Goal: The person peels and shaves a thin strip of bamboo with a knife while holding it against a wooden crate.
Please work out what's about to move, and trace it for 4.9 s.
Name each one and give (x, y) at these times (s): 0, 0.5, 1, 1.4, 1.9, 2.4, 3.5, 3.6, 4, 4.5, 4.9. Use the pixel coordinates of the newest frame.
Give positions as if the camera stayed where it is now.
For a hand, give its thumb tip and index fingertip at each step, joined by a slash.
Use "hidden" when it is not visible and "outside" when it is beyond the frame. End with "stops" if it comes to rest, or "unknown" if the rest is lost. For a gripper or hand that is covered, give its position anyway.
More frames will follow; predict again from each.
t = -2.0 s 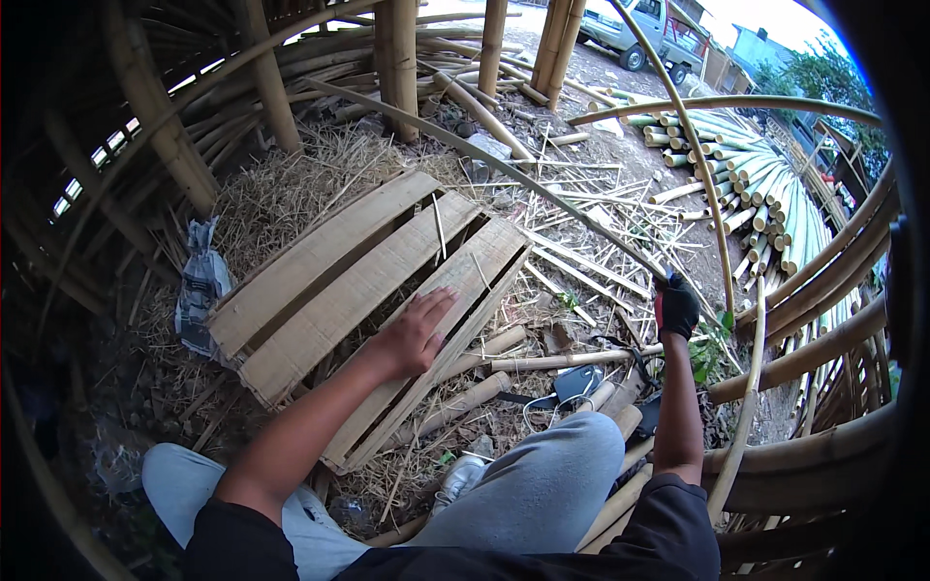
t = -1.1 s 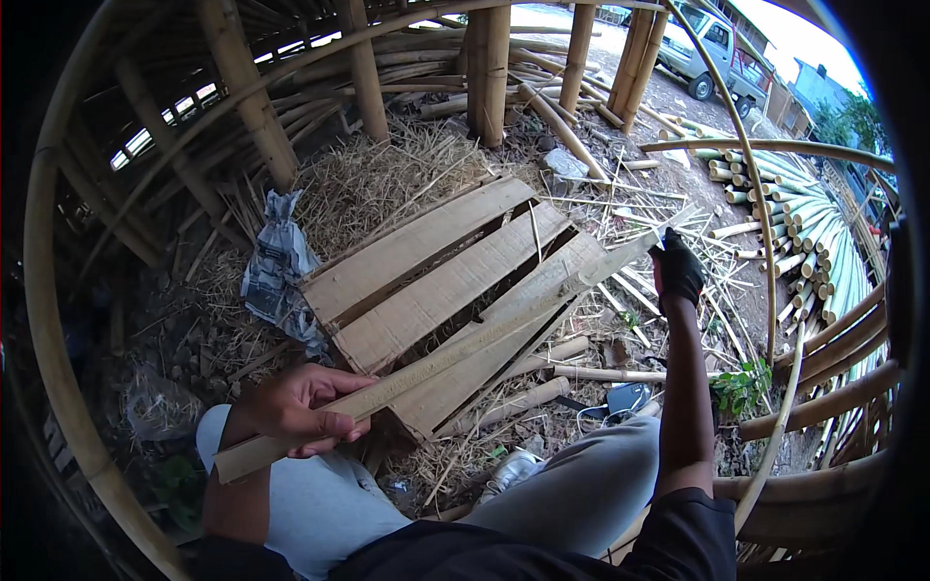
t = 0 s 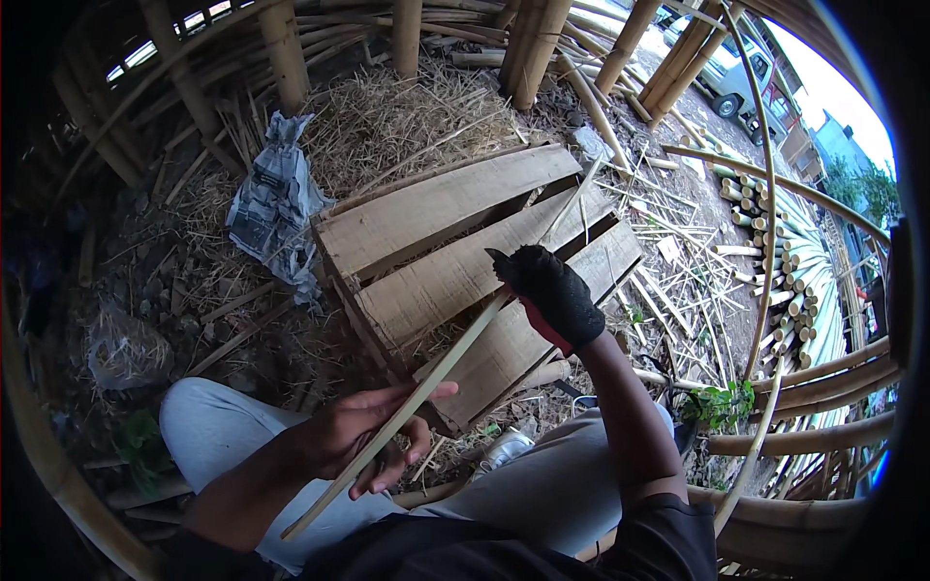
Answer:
long flat bamboo strip: (482, 322) (477, 304) (478, 300) (481, 299) (476, 301) (474, 299) (476, 300) (474, 300) (476, 307) (485, 312) (485, 312)
small knife: (501, 261) (531, 246) (532, 251) (521, 265) (514, 261) (520, 253) (509, 260) (514, 254) (536, 251) (536, 256) (481, 311)
left hand: (408, 389)/(450, 391) (387, 387)/(428, 396) (392, 383)/(428, 388) (393, 383)/(425, 391) (391, 379)/(427, 381) (389, 378)/(422, 379) (389, 377)/(417, 373) (390, 378)/(416, 374) (384, 383)/(406, 385) (397, 387)/(417, 371) (401, 380)/(421, 364)
right hand: (510, 278)/(495, 258) (540, 245)/(536, 255) (532, 248)/(536, 269) (524, 275)/(527, 289) (527, 267)/(526, 288) (524, 263)/(531, 286) (518, 268)/(521, 282) (522, 258)/(527, 278) (514, 269)/(524, 296) (522, 279)/(531, 303) (484, 319)/(499, 340)

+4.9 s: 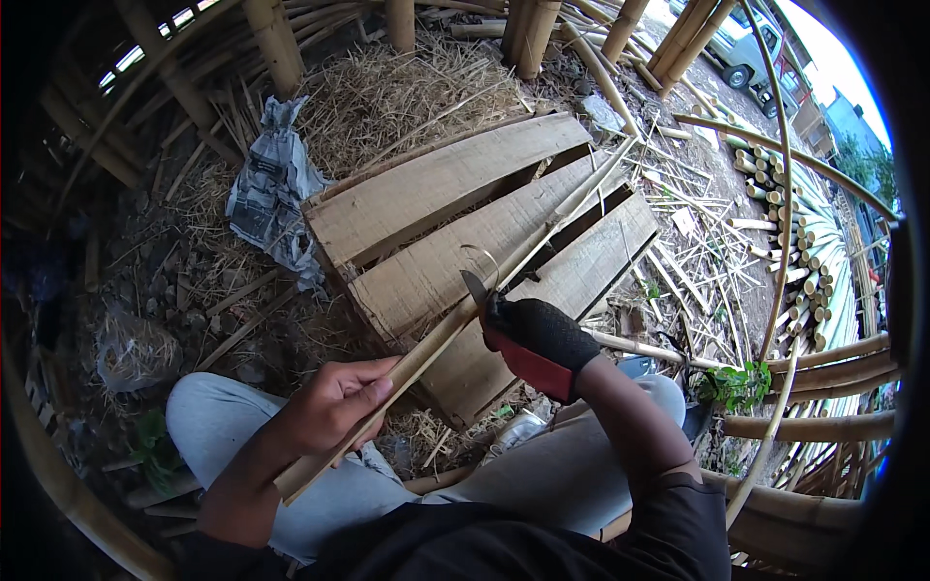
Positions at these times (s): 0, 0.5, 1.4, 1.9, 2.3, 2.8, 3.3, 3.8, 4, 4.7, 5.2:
long flat bamboo strip: (482, 298) (487, 280) (492, 274) (488, 279) (489, 276) (481, 281) (483, 283) (477, 291) (472, 291) (501, 281) (497, 280)
small knife: (481, 295) (503, 241) (516, 245) (508, 256) (452, 303) (413, 344) (473, 250) (318, 77) (404, 190) (408, 204) (502, 169)
left hand: (392, 377)/(416, 356) (356, 348)/(407, 365) (369, 369)/(398, 344) (378, 380)/(404, 351) (367, 339)/(410, 338) (346, 313)/(414, 335) (366, 320)/(417, 332) (379, 330)/(424, 338) (379, 332)/(421, 342) (412, 360)/(441, 354) (401, 347)/(437, 352)
right hand: (483, 304)/(502, 325) (517, 258)/(502, 237) (529, 246)/(531, 272) (515, 286)/(507, 285) (469, 330)/(471, 339) (447, 368)/(414, 358) (507, 268)/(475, 297) (314, 114)/(400, 137) (380, 248)/(468, 223) (424, 215)/(434, 209) outside/(436, 5)

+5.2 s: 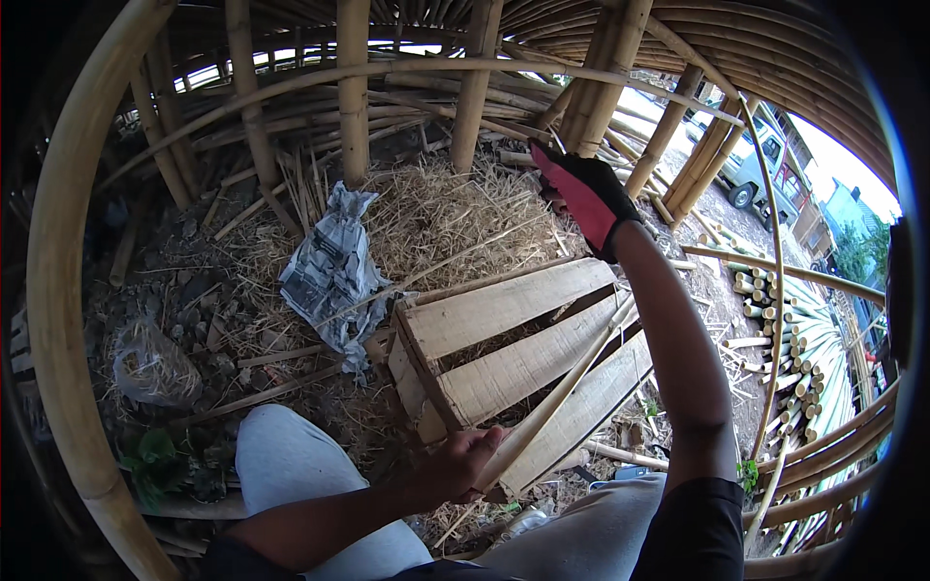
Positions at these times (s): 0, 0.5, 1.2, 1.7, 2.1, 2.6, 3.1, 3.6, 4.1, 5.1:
small knife: (579, 312) (613, 300) (595, 337) (592, 344) (590, 351) (592, 351) (568, 365) (540, 388) (581, 357) (586, 354)
right hand: (538, 157)/(552, 180) (611, 313)/(609, 327) (600, 328)/(601, 360) (598, 338)/(596, 369) (594, 350)/(590, 377) (595, 358)/(587, 387) (573, 372)/(576, 398) (552, 400)/(553, 423) (583, 362)/(586, 380) (588, 356)/(588, 380)

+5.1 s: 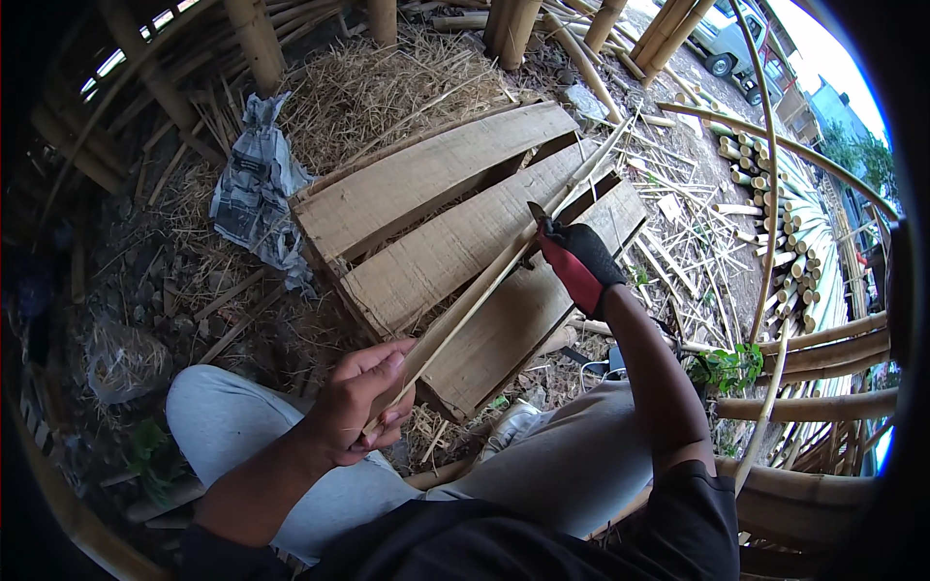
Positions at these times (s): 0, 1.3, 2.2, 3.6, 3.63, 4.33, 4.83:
long flat bamboo strip: (501, 264) (494, 273) (498, 268) (489, 274) (487, 274) (518, 240) (544, 247)
small knife: (542, 219) (470, 286) (481, 283) (512, 255) (514, 256) (476, 274) (591, 204)
left hand: (401, 349)/(426, 343) (393, 342)/(423, 339) (397, 337)/(418, 325) (395, 330)/(415, 317) (395, 331)/(416, 318) (403, 323)/(448, 333) (436, 366)/(457, 392)
right hand: (543, 222)/(550, 252) (492, 290)/(505, 314) (487, 301)/(502, 318) (496, 294)/(495, 300) (502, 284)/(501, 289) (480, 282)/(473, 247) (574, 215)/(552, 222)

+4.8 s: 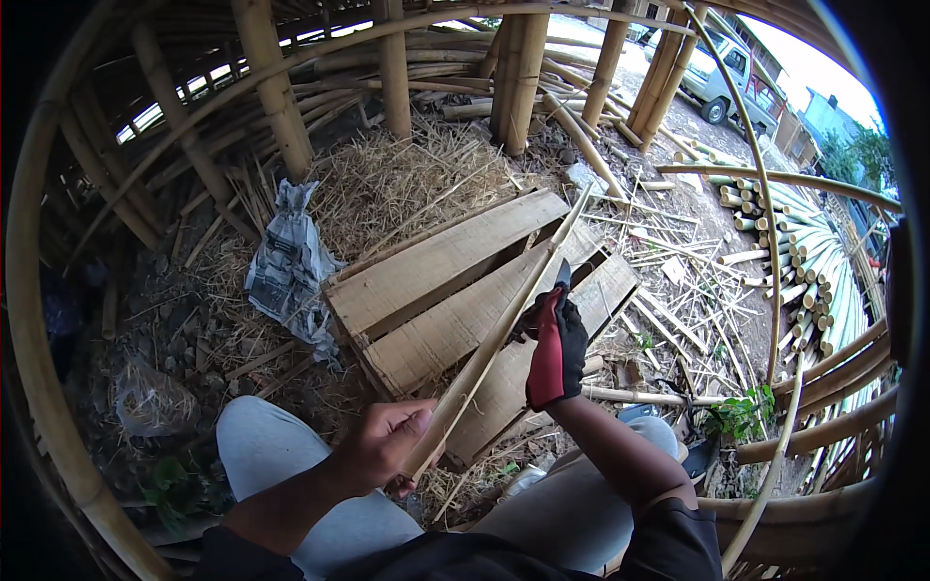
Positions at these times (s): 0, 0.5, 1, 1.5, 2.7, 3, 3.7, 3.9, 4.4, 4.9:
long flat bamboo strip: (509, 320) (506, 340) (492, 261) (512, 93) (586, 163) (533, 130) (485, 306) (495, 340) (465, 355) (440, 325)
small knife: (562, 282) (534, 292) (499, 239) (483, 134) (567, 228) (573, 270) (573, 299) (573, 310) (571, 344) (574, 259)
left hand: (429, 407)/(447, 431) (429, 447)/(442, 468) (443, 423)/(448, 392) (419, 391)/(404, 332) (379, 363)/(365, 310) (391, 369)/(378, 315) (431, 344)/(461, 275) (481, 368)/(498, 298) (483, 351)/(482, 312) (465, 317)/(463, 304)
right hand: (548, 293)/(532, 300) (540, 299)/(519, 323) (489, 258)/(475, 274) (471, 159)/(476, 177) (574, 228)/(582, 227) (585, 268)/(595, 269) (573, 305)/(579, 308) (559, 330)/(574, 323) (595, 315)/(608, 290) (582, 291)/(572, 274)

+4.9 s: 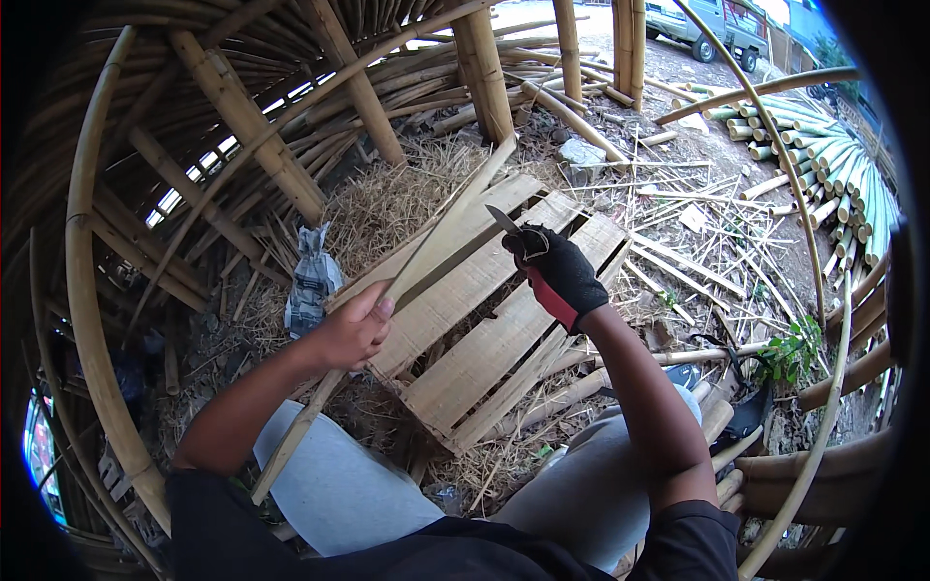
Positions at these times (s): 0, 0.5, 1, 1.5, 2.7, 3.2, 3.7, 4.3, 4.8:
long flat bamboo strip: (381, 308) (371, 287) (435, 275) (421, 295) (349, 345) (342, 328) (351, 330) (359, 377) (362, 388)
small knife: (507, 225) (500, 226) (520, 228) (530, 243) (402, 325) (428, 283) (462, 320) (429, 344) (394, 369)
left hand: (392, 297)/(405, 289) (423, 221)/(430, 216) (495, 215)/(497, 208) (461, 247)/(464, 256) (345, 328)/(377, 345) (332, 324)/(364, 340) (352, 342)/(371, 347) (371, 365)/(395, 377) (381, 376)/(401, 381)
right hand: (523, 253)/(511, 240) (515, 254)/(506, 240) (537, 254)/(529, 239) (543, 259)/(544, 254) (404, 313)/(425, 308) (427, 267)/(450, 269) (465, 295)/(480, 294) (402, 380)/(442, 358) (380, 363)/(453, 349)

